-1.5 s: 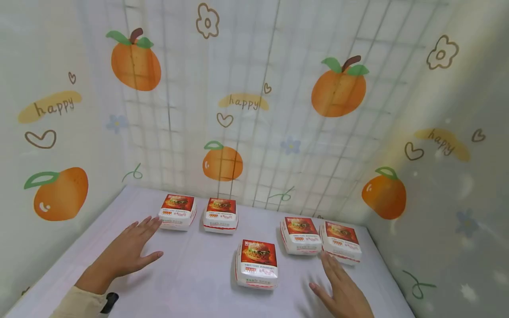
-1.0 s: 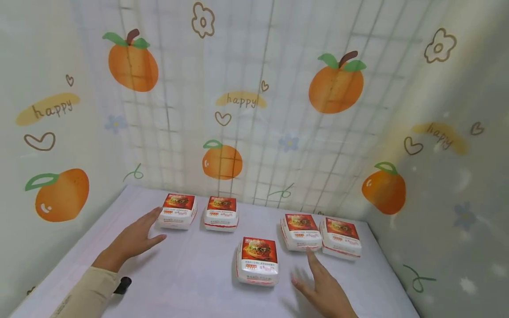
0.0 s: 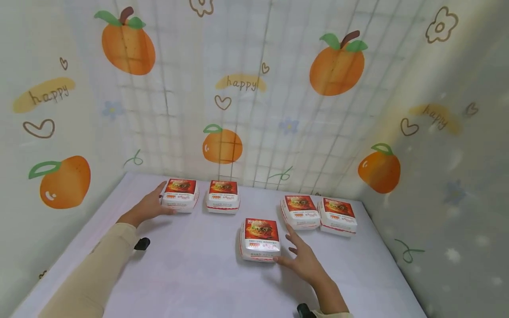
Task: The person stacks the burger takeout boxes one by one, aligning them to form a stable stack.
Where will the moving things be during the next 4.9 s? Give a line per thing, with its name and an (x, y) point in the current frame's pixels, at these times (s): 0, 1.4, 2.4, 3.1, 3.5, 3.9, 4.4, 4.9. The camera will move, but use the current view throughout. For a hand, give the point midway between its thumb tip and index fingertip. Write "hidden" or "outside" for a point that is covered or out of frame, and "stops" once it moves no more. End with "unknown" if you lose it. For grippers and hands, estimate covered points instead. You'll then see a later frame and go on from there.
red and white burger box: (180, 195) (185, 197) (184, 200) (187, 199) (197, 198) (204, 198) (217, 203) (234, 211)
left hand: (191, 195) (199, 194) (197, 197) (199, 195) (209, 195) (215, 195) (228, 200) (242, 207)
right hand: (293, 237) (286, 233) (283, 234) (282, 231) (282, 233) (281, 233) (279, 236) (280, 237)

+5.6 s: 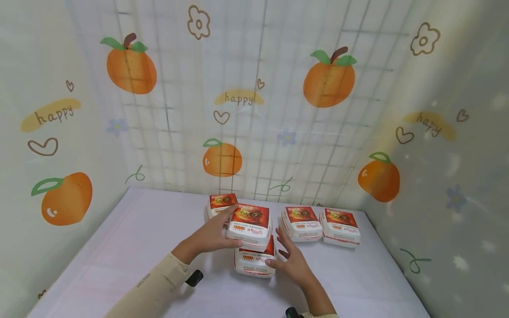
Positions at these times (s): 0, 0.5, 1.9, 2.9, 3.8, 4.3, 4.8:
red and white burger box: (249, 226) (253, 229) (258, 236) stops
left hand: (257, 220) (261, 222) (265, 231) (264, 232) (249, 232) (238, 220) (232, 211)

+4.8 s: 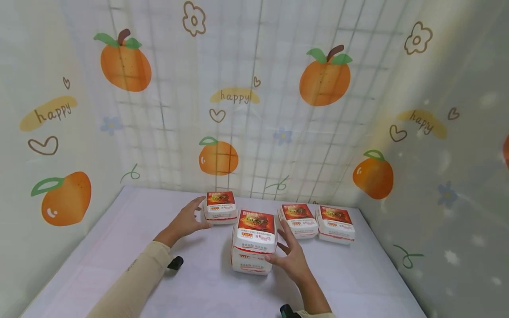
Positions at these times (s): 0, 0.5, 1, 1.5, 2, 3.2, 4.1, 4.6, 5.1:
red and white burger box: (220, 208) (220, 207) (220, 207) (221, 208) (222, 208) (222, 195) (231, 184) (242, 192) (258, 204)
left hand: (228, 209) (228, 203) (230, 203) (232, 205) (234, 205) (232, 194) (240, 182) (249, 189) (263, 198)
right hand: (288, 231) (287, 230) (288, 229) (289, 228) (289, 227) (289, 226) (294, 220) stops

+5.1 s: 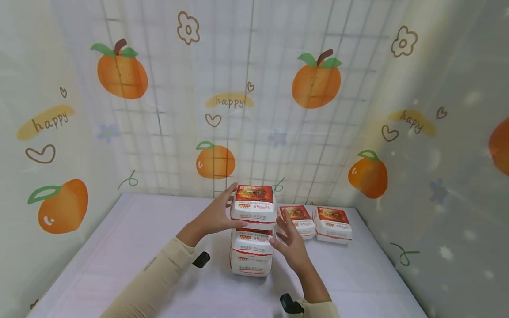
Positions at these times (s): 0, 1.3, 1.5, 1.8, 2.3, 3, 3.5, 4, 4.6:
red and white burger box: (254, 204) (257, 211) stops

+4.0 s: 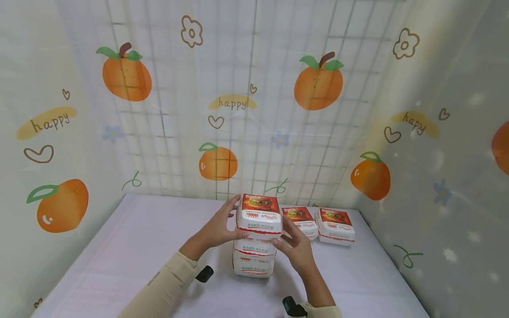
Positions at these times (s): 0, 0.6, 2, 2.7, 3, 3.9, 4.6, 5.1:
right hand: (292, 223) (296, 223) (323, 215) (321, 220) (316, 223) (308, 223) stops

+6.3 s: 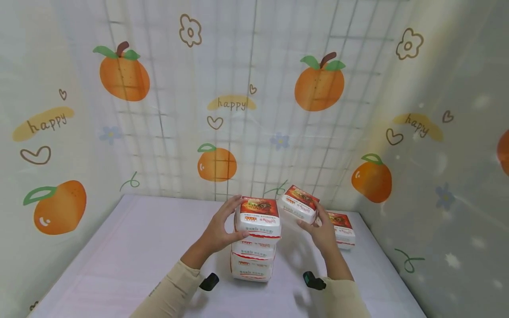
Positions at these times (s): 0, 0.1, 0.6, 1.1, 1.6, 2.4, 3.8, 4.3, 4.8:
red and white burger box: (300, 204) (301, 201) (301, 189) (297, 185) (284, 188) (270, 193) (263, 196) stops
left hand: (263, 213) (263, 213) (263, 213) (263, 211) (263, 208) (264, 202) stops
right hand: (320, 207) (321, 205) (324, 193) (322, 189) (311, 191) (298, 193) (293, 198) stops

